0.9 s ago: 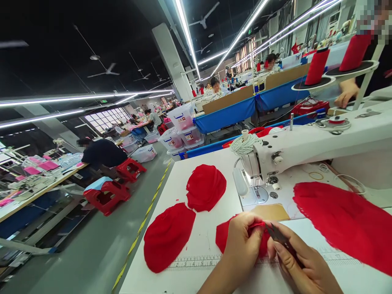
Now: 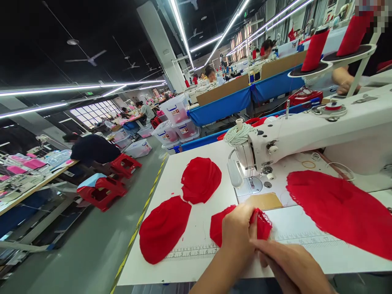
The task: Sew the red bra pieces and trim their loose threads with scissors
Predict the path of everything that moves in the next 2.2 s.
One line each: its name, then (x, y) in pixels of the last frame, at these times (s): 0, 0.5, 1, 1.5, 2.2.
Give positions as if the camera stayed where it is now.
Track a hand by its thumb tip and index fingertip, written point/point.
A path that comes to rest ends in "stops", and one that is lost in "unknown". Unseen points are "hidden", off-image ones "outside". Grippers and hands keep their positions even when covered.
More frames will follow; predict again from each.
red lace-edged bra cup piece: (240, 227) (245, 226) (254, 231) (255, 235) (252, 231)
black thread snips: (279, 271) (289, 231) (292, 215) (279, 213) (284, 224)
left hand: (253, 217)/(257, 227) (255, 215)/(258, 226) (262, 217)/(259, 226) (266, 217)/(259, 225) (260, 221)/(262, 225)
right hand: (275, 253)/(257, 235) (267, 221)/(266, 223) (273, 209)/(273, 216) (268, 209)/(265, 216) (264, 214)/(267, 221)

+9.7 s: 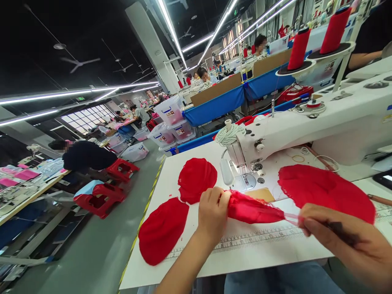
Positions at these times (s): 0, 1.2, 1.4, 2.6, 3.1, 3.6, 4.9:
red lace-edged bra cup piece: (253, 210) (251, 213) (251, 213) (254, 218) (243, 214) (244, 218) (254, 215)
black thread snips: (340, 233) hidden hidden hidden (255, 225) hidden hidden
thin red fabric strip: (292, 219) (243, 222) (244, 229) (211, 235) hidden hidden hidden
left hand: (221, 200)/(231, 195) (242, 203)/(249, 216) (241, 209)/(251, 221) (206, 239)/(211, 225) (226, 218)/(229, 223) (227, 211)/(227, 222) unknown

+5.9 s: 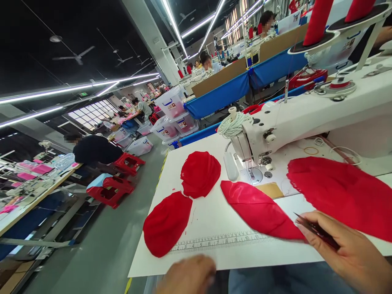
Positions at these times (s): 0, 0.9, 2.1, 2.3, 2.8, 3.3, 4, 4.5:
red lace-edged bra cup piece: (260, 211) (257, 227) (264, 235) (263, 236) stops
black thread snips: (316, 230) (279, 217) (278, 225) stops
right hand: (298, 230)/(295, 222) (257, 214)/(265, 226) (271, 224)/(275, 243) (270, 224)/(274, 242) (269, 224)/(274, 240) (268, 225)/(274, 241) (269, 226)/(276, 247) (269, 226)/(271, 242)

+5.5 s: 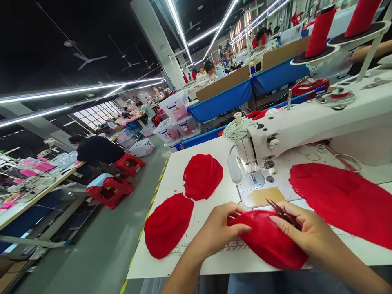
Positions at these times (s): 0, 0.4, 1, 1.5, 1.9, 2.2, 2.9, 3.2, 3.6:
red lace-edged bra cup piece: (268, 237) (266, 240) (262, 242) (255, 236) (256, 238) (256, 235) (256, 239) stops
black thread snips: (285, 215) (286, 223) (287, 220) (288, 217) (282, 219) (287, 213) (275, 228) stops
left hand: (255, 228)/(253, 220) (256, 225)/(253, 226) (263, 221)/(257, 222) (247, 216)/(247, 220) (264, 219)/(257, 218) (261, 214)/(255, 215) (262, 216)/(260, 219) stops
right hand: (269, 214)/(267, 221) (268, 222)/(266, 224) (272, 217)/(269, 212) (270, 219)/(267, 209) (267, 217)/(263, 209) (278, 220)/(269, 209) (271, 229)/(254, 209) (272, 228)/(255, 210) (272, 231)/(255, 212)

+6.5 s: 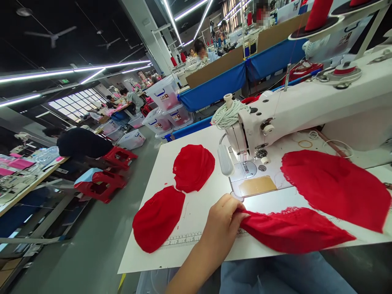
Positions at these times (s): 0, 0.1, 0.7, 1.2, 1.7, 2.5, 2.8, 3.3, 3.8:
red lace-edged bra cup piece: (293, 230) (294, 232) (257, 213) (264, 219) (255, 226) (257, 230) (257, 228) (257, 231) (255, 233)
black thread snips: hidden hidden hidden (291, 207) (287, 215) (291, 225) (294, 223) (291, 223) (290, 222)
left hand: (242, 212)/(246, 219) (244, 213)/(247, 219) (224, 196)/(225, 201) (238, 210)/(239, 218) (218, 188)/(219, 195) (237, 209)/(246, 211) (238, 213)/(249, 203) (256, 213)/(253, 217) (265, 211)/(256, 211)

